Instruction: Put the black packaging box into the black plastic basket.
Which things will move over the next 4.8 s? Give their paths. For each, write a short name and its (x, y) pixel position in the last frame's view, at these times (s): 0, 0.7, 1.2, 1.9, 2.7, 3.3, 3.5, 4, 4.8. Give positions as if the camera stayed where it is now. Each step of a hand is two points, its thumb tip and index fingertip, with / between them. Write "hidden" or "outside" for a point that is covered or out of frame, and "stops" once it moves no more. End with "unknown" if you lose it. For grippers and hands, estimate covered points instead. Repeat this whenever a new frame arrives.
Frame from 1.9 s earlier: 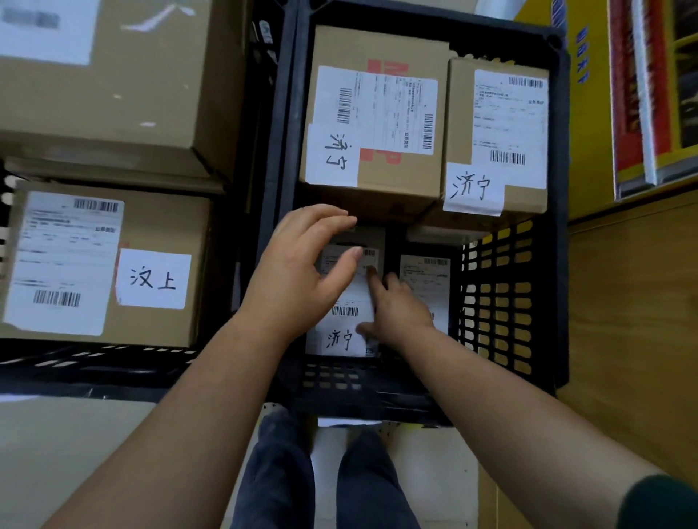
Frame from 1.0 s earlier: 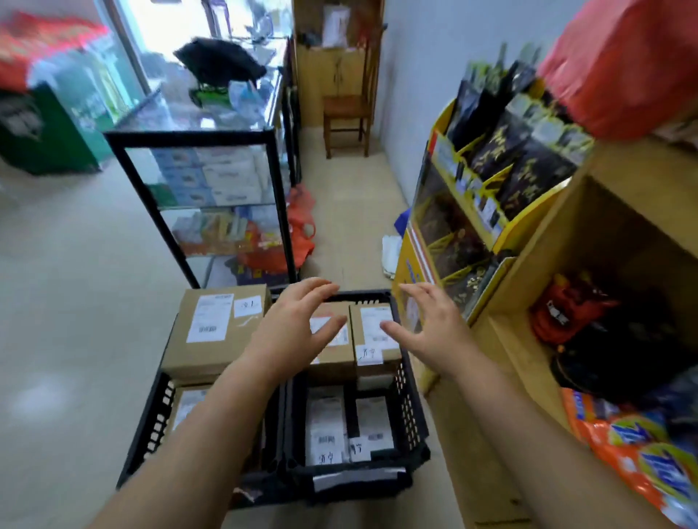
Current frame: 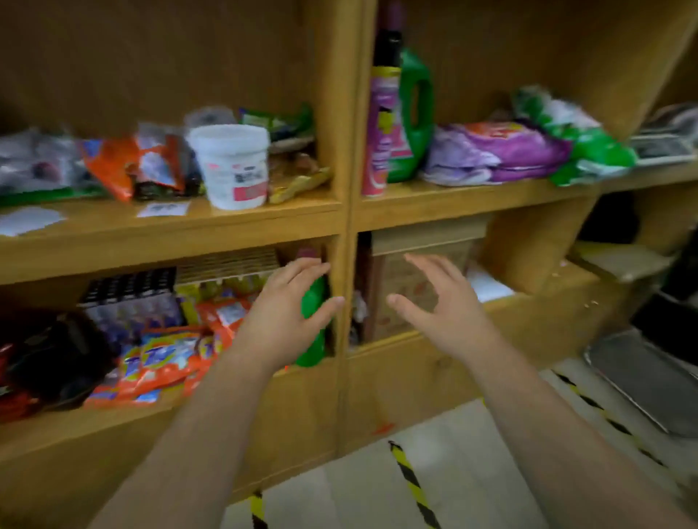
left hand: (342, 298)/(327, 271) outside outside unknown
right hand: (388, 297)/(402, 257) outside outside unknown

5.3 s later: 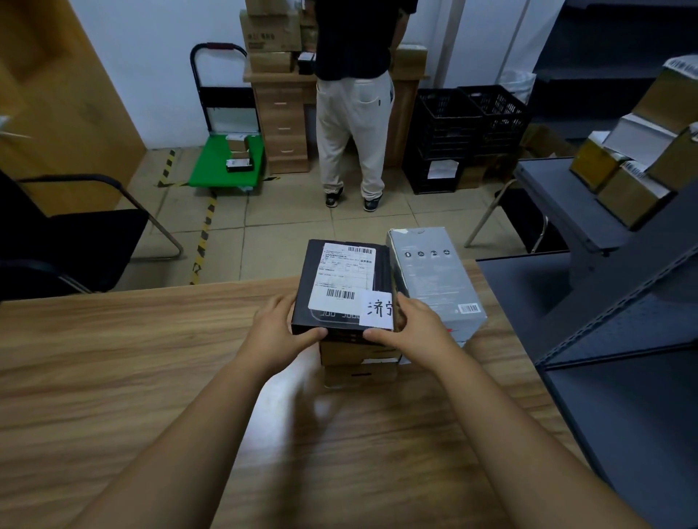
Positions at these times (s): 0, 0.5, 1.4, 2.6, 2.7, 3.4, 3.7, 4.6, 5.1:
black packaging box: (345, 288) (334, 210) (313, 89) hidden hidden hidden hidden hidden hidden
left hand: (322, 328)/(300, 287) (309, 278)/(280, 223) (267, 229)/(206, 121) unknown
right hand: (366, 330)/(382, 293) (360, 278)/(386, 219) (354, 230)/(424, 115) outside unknown

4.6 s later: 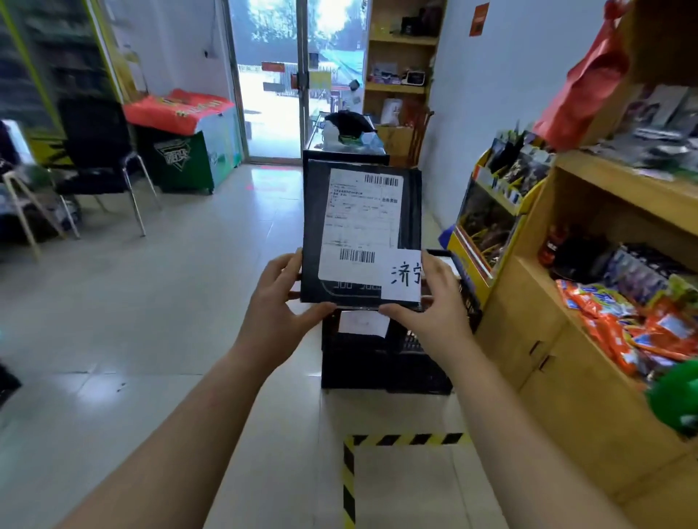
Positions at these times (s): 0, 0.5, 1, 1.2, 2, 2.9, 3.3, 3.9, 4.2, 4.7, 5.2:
black packaging box: (361, 236) (473, 217) (545, 217) (534, 218) (461, 185) (465, 205) (450, 233) (435, 274) (435, 291) (436, 303) (442, 311)
left hand: (331, 304)/(307, 244) (439, 272)/(424, 224) (509, 270)/(497, 223) (502, 268)/(485, 224) (444, 222)/(429, 195) (456, 230)/(440, 211) (445, 250)/(430, 235) (432, 284)/(416, 274) (432, 300)/(422, 291) (431, 312)/(424, 303) (433, 321)/(427, 309)
right hand: (378, 303)/(408, 246) (484, 272)/(521, 228) (551, 270)/(588, 227) (540, 266)/(568, 225) (470, 218)/(492, 190) (474, 228)/(485, 210) (461, 251)/(468, 238) (446, 285)/(455, 276) (448, 301)/(454, 291) (447, 312)/(452, 302) (454, 321)/(457, 311)

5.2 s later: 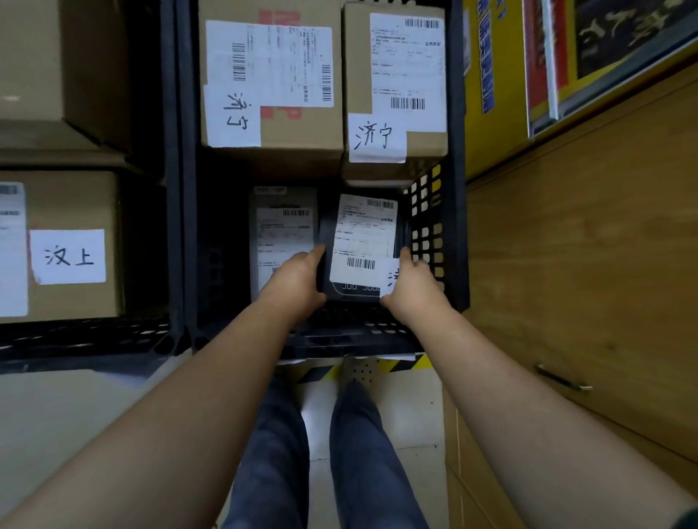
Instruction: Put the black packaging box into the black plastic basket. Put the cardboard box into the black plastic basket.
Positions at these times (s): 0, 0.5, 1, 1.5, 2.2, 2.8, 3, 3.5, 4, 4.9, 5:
black packaging box: (363, 244) (361, 246) (363, 244) (363, 241) (369, 295) (369, 295) (369, 295) hidden hidden hidden hidden
left hand: (324, 298)/(321, 240) (327, 298)/(329, 250) (338, 273)/(326, 233) (338, 264)/(327, 225) (198, 310)/(161, 189) unknown
right hand: (384, 294)/(405, 244) (394, 291)/(396, 244) (375, 277)/(382, 235) (368, 276)/(380, 225) (337, 301)/(357, 171) unknown

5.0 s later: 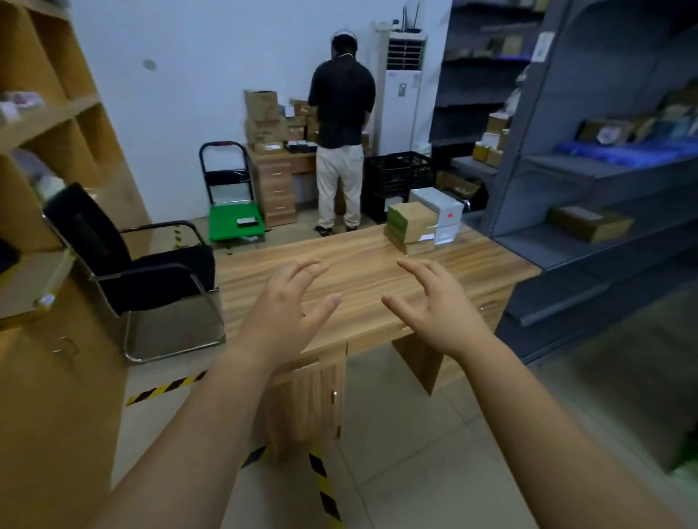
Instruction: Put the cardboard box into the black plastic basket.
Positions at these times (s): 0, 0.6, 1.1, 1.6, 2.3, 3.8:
cardboard box with green sides: (411, 220) (411, 220) (411, 220) (411, 220) (409, 220) (397, 215)
left hand: (337, 293)/(329, 262) (429, 231)/(417, 212) (437, 192)/(429, 184) (436, 189)/(430, 181) (420, 204)/(411, 199) (408, 203)/(402, 190)
right hand: (385, 295)/(397, 257) (458, 236)/(462, 214) (460, 194)/(466, 181) (458, 193)/(461, 184) (433, 201)/(429, 195) (422, 207)/(417, 206)

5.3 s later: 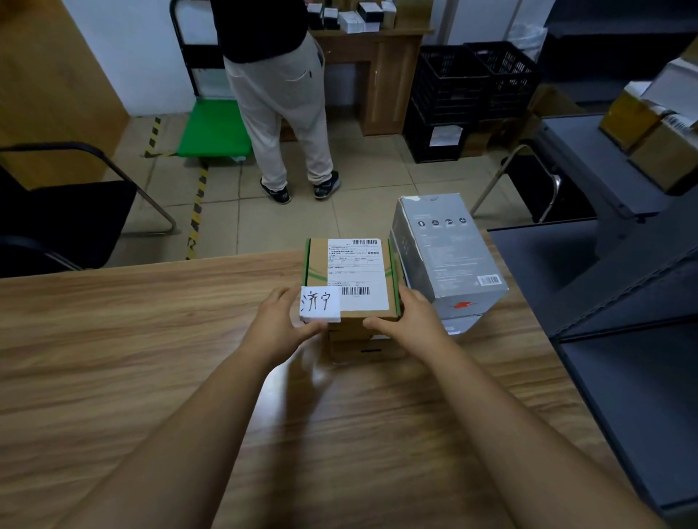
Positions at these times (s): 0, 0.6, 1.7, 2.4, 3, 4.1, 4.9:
cardboard box with green sides: (351, 279) (359, 189) (114, 34) hidden hidden hidden hidden
left hand: (324, 321)/(304, 282) (322, 262)/(295, 208) (78, 225)/outside unknown
right hand: (365, 319)/(382, 282) (380, 260)/(410, 203) (210, 198)/(256, 50) unknown

